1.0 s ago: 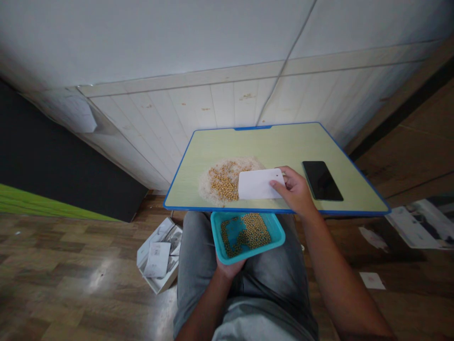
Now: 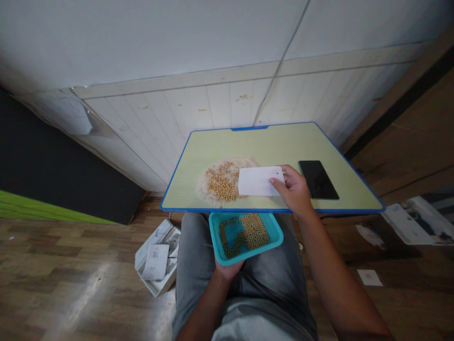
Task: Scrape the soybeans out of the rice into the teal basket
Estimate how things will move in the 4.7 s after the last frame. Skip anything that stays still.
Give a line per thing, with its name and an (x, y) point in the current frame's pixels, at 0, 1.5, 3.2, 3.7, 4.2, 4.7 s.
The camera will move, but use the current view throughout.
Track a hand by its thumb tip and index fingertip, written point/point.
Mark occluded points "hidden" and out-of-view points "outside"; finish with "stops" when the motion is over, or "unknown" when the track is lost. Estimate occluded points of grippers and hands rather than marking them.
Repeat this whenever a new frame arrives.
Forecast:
white scraper card: (261, 181) (257, 181) (244, 188) (243, 191) (240, 190) (238, 193)
right hand: (266, 179)/(272, 174) (262, 182)/(267, 174) (250, 187)/(253, 180) (249, 190)/(250, 182) (246, 189)/(249, 182) (245, 191)/(247, 183)

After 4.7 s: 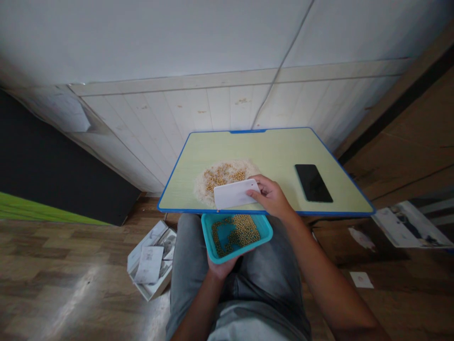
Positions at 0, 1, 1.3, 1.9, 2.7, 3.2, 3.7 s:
white scraper card: (236, 194) (252, 186) (252, 187) (250, 190) (255, 189) stops
right hand: (243, 192)/(245, 184) (258, 183)/(261, 178) (258, 184)/(260, 179) (257, 187)/(259, 183) (263, 185)/(266, 181) stops

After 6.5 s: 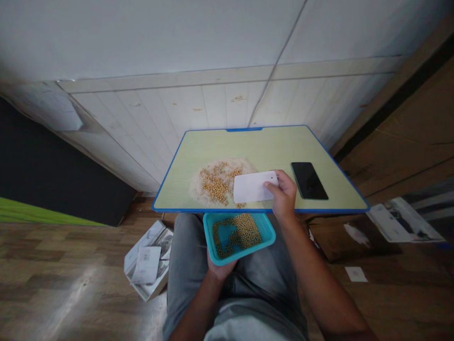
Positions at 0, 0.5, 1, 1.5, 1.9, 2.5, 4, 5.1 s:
white scraper card: (255, 187) (255, 189) (260, 184) (264, 191) (265, 193) (280, 194) (253, 200) (267, 198)
right hand: (264, 183)/(266, 179) (263, 184)/(265, 180) (269, 181)/(272, 178) (273, 187)/(275, 184) (274, 188)/(277, 186) (291, 194)/(295, 191) (262, 198)/(263, 196) (276, 195)/(280, 193)

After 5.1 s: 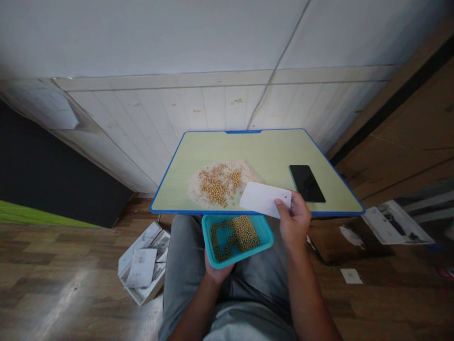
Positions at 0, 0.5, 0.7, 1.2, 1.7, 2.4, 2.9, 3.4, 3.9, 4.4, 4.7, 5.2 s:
white scraper card: (265, 200) (260, 199) (266, 198) (271, 190) (263, 192) (262, 192) (260, 189) (254, 191) (254, 193) (256, 197) (257, 197) (260, 197)
right hand: (275, 198)/(279, 195) (270, 199)/(273, 198) (276, 198)/(279, 196) (279, 192)/(283, 191) (272, 193)/(275, 190) (272, 193)/(275, 190) (268, 191)/(270, 188) (263, 192)/(266, 189) (263, 193)/(265, 190) (265, 194)/(267, 192) (266, 194)/(268, 193) (269, 194)/(272, 191)

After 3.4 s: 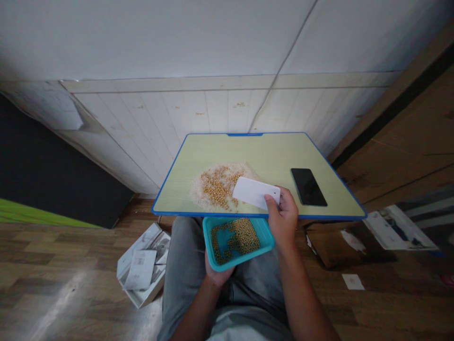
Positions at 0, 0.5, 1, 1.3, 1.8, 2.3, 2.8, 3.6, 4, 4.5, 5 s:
white scraper card: (256, 193) (256, 196) (258, 199) (259, 200) (262, 200) (259, 198) (255, 204) (260, 195) stops

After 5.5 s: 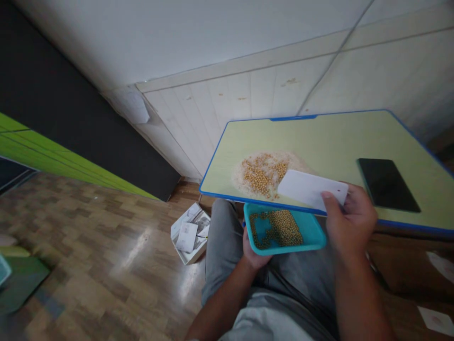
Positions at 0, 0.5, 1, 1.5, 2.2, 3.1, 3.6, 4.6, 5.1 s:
white scraper card: (311, 190) (310, 191) (307, 192) (310, 195) (312, 198) (322, 192) (311, 194) (316, 192) (304, 193)
right hand: (321, 191)/(328, 189) (317, 191)/(327, 189) (315, 192)/(325, 190) (317, 193)/(327, 191) (320, 194)/(330, 192) (330, 192)/(342, 190) (319, 193)/(327, 192) (324, 191)/(333, 191) (312, 194)/(318, 192)

